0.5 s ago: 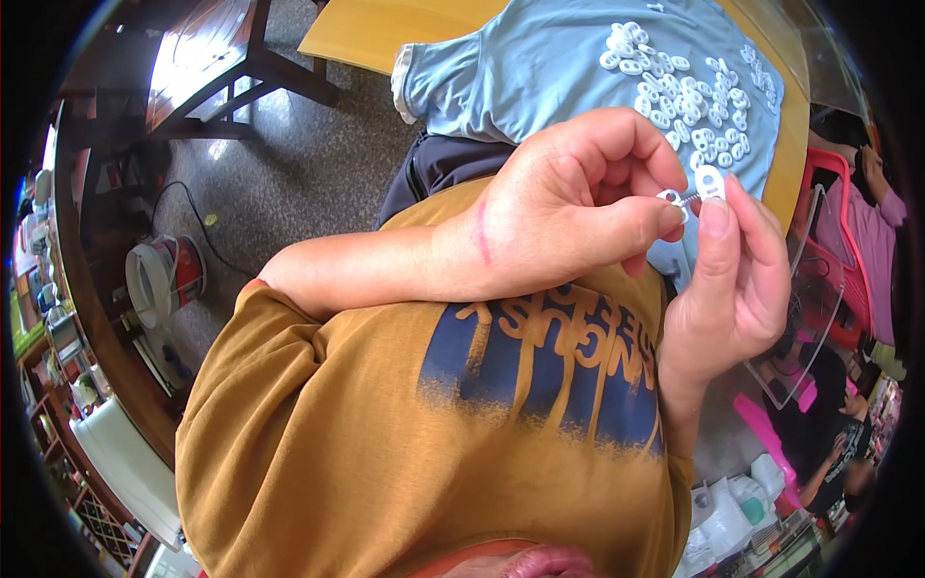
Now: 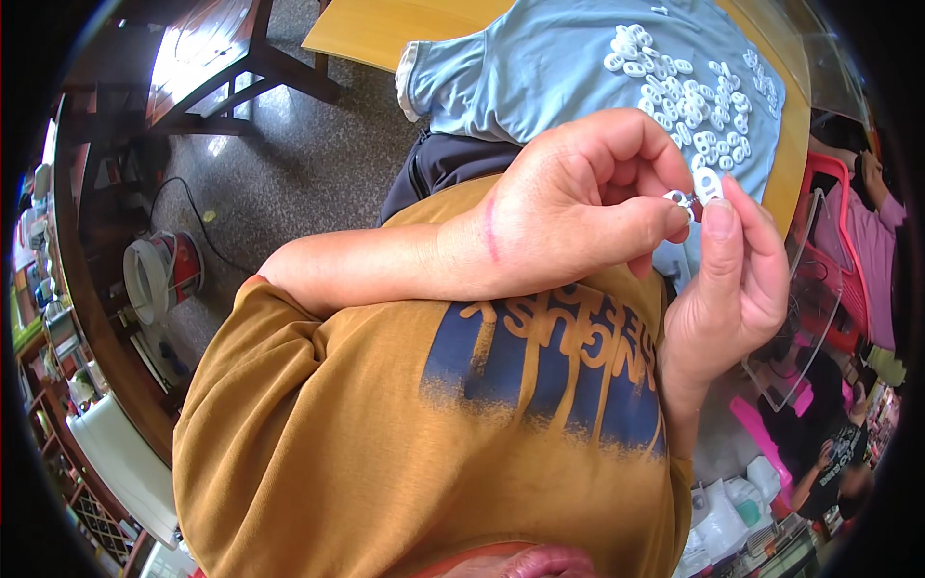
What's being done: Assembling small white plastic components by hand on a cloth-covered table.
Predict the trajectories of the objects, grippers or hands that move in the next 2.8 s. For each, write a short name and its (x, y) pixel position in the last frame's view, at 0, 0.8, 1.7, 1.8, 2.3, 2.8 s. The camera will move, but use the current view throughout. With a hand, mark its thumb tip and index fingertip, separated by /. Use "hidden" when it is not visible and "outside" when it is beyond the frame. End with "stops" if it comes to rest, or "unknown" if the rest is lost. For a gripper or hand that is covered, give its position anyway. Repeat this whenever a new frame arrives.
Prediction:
white plastic cord-lock insert with spring: (678, 205) (682, 219) (687, 227) (687, 223) (688, 228) (679, 216)
white oval plastic cord-lock housing: (707, 188) (701, 206) (704, 213) (702, 214) (706, 218) (699, 212)
left hand: (680, 214)/(684, 186) (665, 236)/(698, 170) (663, 245)/(703, 174) (663, 240)/(700, 172) (666, 242)/(704, 180) (659, 231)/(699, 175)
right hand: (716, 213)/(729, 184) (714, 224)/(716, 198) (699, 248)/(726, 204) (689, 247)/(720, 200) (706, 249)/(724, 208) (695, 239)/(717, 208)

